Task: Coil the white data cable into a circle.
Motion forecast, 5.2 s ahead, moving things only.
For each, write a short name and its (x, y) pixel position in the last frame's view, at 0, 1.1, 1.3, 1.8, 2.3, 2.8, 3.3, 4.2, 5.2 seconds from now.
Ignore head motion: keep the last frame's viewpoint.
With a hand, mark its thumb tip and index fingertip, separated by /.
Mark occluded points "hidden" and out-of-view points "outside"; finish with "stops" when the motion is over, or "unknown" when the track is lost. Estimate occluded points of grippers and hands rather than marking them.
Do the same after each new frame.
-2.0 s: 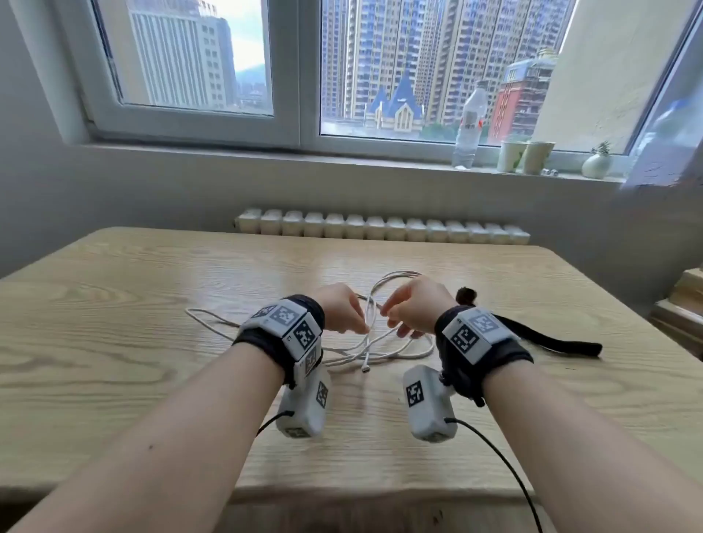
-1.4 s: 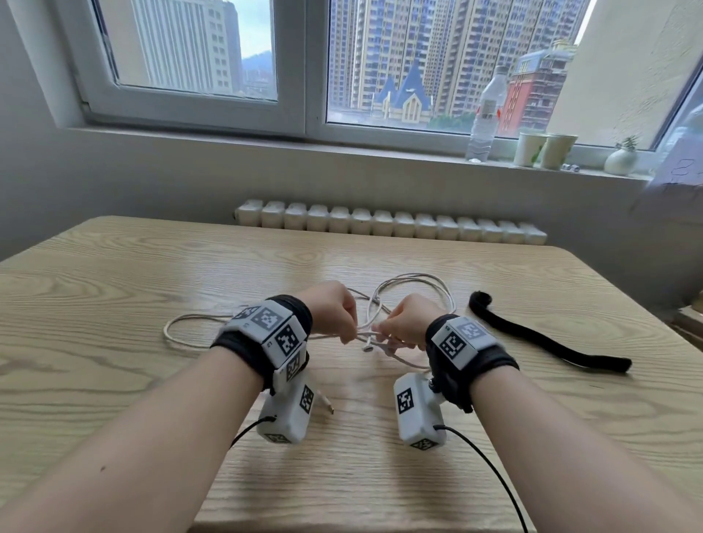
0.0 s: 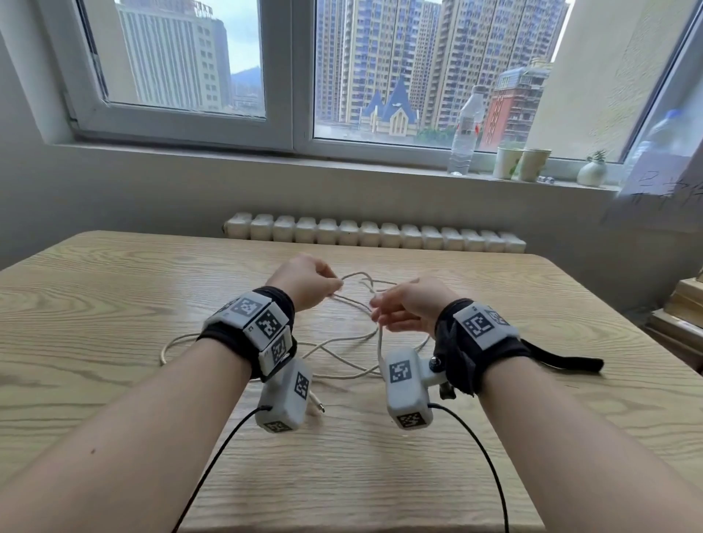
white data cable: (357, 313) (363, 308) (364, 305) (355, 289) (351, 302) (357, 320) (350, 307) (337, 304) (352, 308)
left hand: (342, 280)/(339, 287) (341, 249)/(351, 264) (357, 250)/(378, 255) (347, 241)/(353, 211) (338, 273)/(334, 240) (332, 263)/(344, 263) (325, 259)/(336, 249) (327, 282)/(328, 255) (347, 286)/(377, 296)
right hand: (379, 305)/(375, 310) (407, 286)/(397, 269) (385, 256)/(380, 219) (358, 258)/(356, 258) (336, 279)/(340, 285) (344, 299)/(344, 310) (353, 280)/(352, 277) (337, 307)/(333, 300) (359, 265)/(367, 262)

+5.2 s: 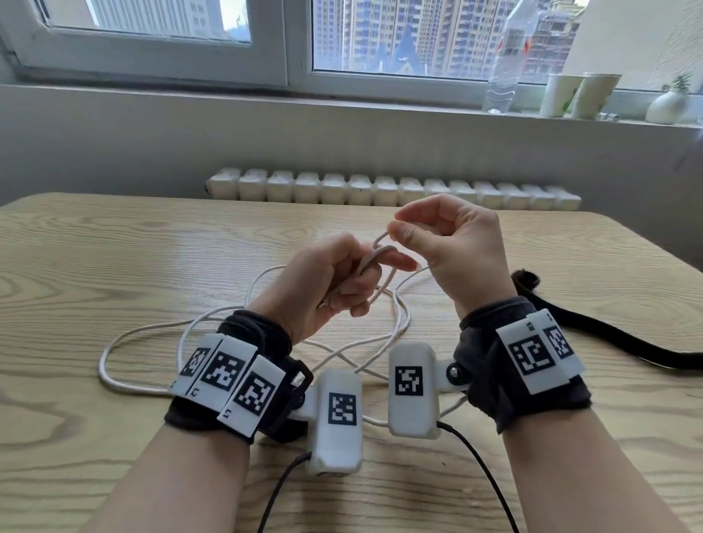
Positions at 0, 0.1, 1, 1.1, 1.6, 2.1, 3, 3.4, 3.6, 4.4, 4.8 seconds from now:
white data cable: (376, 288) (378, 287) (338, 263) (335, 264) (335, 272) (344, 277) (361, 283) (367, 284) (360, 284) (343, 255) (339, 259)
left hand: (368, 255)/(414, 270) (371, 244)/(412, 259) (329, 195)/(346, 174) (332, 197)/(338, 176) (325, 207)/(329, 198) (348, 232)/(376, 251) (355, 231)/(351, 260) (349, 214)/(362, 251) (346, 217)/(348, 249) (345, 224)/(354, 197) (326, 203)/(349, 197)
right hand: (385, 224)/(397, 219) (393, 218)/(403, 216) (344, 268)/(333, 250) (336, 275)/(322, 254) (349, 277)/(337, 257) (357, 250)/(365, 237) (379, 226)/(366, 236) (375, 252)/(383, 235) (398, 224)/(404, 217) (343, 276)/(331, 260) (349, 296)/(336, 277)

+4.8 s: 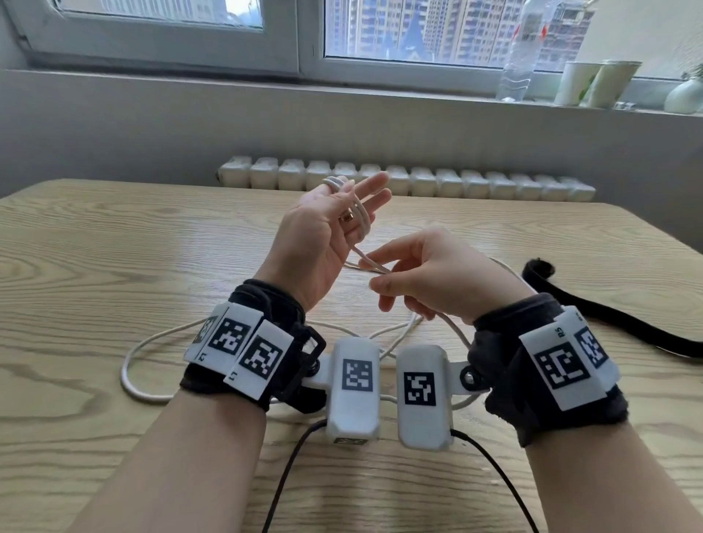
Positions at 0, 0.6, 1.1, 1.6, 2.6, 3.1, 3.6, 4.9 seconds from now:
white data cable: (358, 244) (364, 261) (360, 261) (379, 267) (323, 252) (352, 243) (380, 257) (346, 236)
left hand: (347, 187)/(369, 181) (376, 204)/(392, 192) (369, 206)/(362, 181) (386, 215)/(380, 185) (301, 171)/(298, 147) (356, 225)/(369, 199) (382, 225)/(395, 271) (335, 175)/(345, 157)
right hand: (369, 280)/(355, 261) (394, 232)/(387, 233) (467, 154)/(468, 146) (430, 197)/(419, 211) (353, 298)/(323, 287) (388, 237)/(371, 231) (406, 224)/(398, 211) (365, 280)/(345, 239)

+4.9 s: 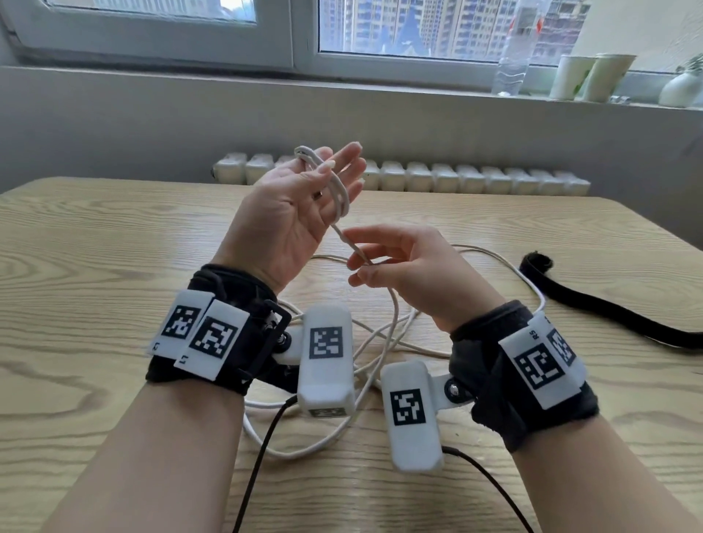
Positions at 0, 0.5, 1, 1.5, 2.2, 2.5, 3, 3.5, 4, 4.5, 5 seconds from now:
white data cable: (341, 231) (347, 232) (353, 241) (354, 246) (380, 256) (381, 254) (369, 230) (349, 216) (334, 224) (345, 239) (356, 241)
left hand: (329, 170)/(340, 152) (344, 190)/(336, 157) (363, 217)/(366, 187) (377, 213)/(384, 248) (385, 205)/(378, 257) (380, 196)/(365, 242) (353, 158)/(402, 175) (345, 167)/(358, 155) (344, 195)/(344, 168) (354, 191)/(370, 203) (352, 164)/(381, 222)
right hand: (360, 274)/(340, 234) (366, 272)/(357, 257) (380, 251)/(363, 231) (391, 241)/(381, 211) (417, 222)/(432, 220) (417, 221)/(434, 227) (397, 233)/(390, 231) (361, 279)/(335, 246) (362, 280)/(345, 255) (372, 246)/(361, 237) (376, 233)/(383, 222)

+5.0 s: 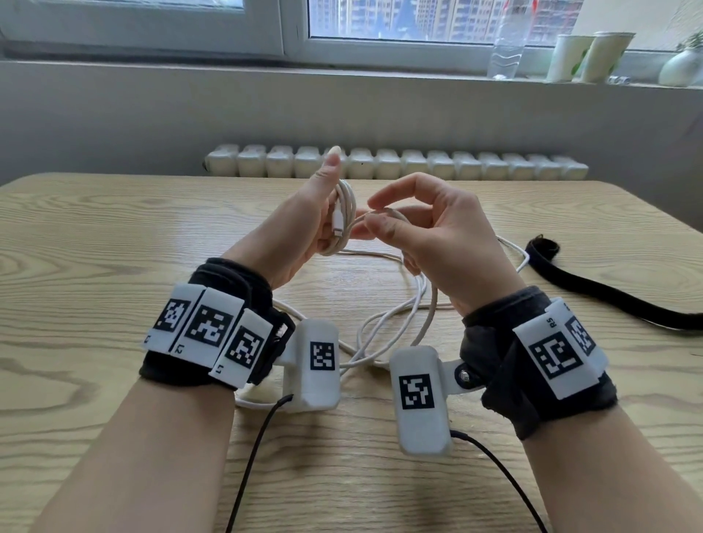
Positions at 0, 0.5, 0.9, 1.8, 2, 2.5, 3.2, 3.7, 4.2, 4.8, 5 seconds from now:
white data cable: (345, 229) (349, 231) (341, 214) (364, 244) (361, 237) (372, 237) (372, 215) (343, 200) (348, 194) (336, 192) (332, 190)
left hand: (338, 149)/(372, 209) (380, 190)/(392, 226) (382, 222)/(366, 231) (368, 201)/(354, 238) (346, 182)/(349, 225) (376, 200)/(388, 224) (364, 177)/(364, 196) (344, 158)/(380, 140) (337, 160)/(359, 152) (325, 153)/(343, 147) (321, 154)/(338, 147)
right hand: (365, 219)/(371, 207) (382, 202)/(382, 189) (388, 246)/(403, 242) (406, 203)/(402, 188) (403, 202)/(405, 200) (407, 192)/(411, 196) (402, 188)/(402, 197) (367, 232)/(353, 205) (347, 265)/(332, 234) (380, 266)/(360, 267) (388, 260)/(367, 259)

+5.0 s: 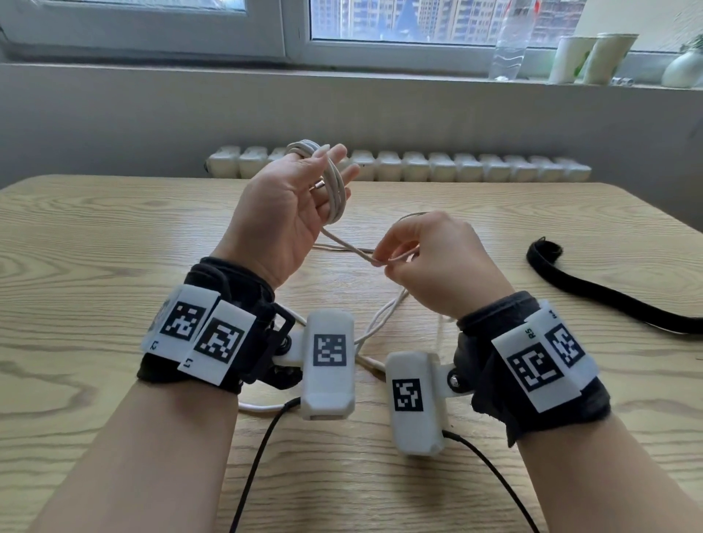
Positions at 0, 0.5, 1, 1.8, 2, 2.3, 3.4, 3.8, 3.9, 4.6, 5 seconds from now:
white data cable: (333, 192) (341, 215) (366, 240) (385, 233) (386, 233) (386, 235) (354, 184) (338, 183) (342, 183) (346, 184) (339, 179)
left hand: (322, 156)/(339, 149) (345, 165)/(358, 173) (379, 208)/(390, 231) (390, 244)/(398, 257) (388, 242)/(399, 259) (385, 235)/(402, 259) (322, 128)/(364, 149) (317, 124)/(373, 129) (318, 129)/(371, 133) (280, 113)/(358, 143) (271, 110)/(350, 142)
right hand: (388, 263)/(368, 261) (366, 223)/(369, 211) (405, 186)/(412, 181) (446, 173)/(456, 170) (453, 180)/(453, 168) (424, 198)/(431, 181) (416, 172)/(404, 162) (385, 209)/(372, 199) (380, 213)/(365, 205) (356, 243)/(350, 236) (356, 249)/(345, 256)

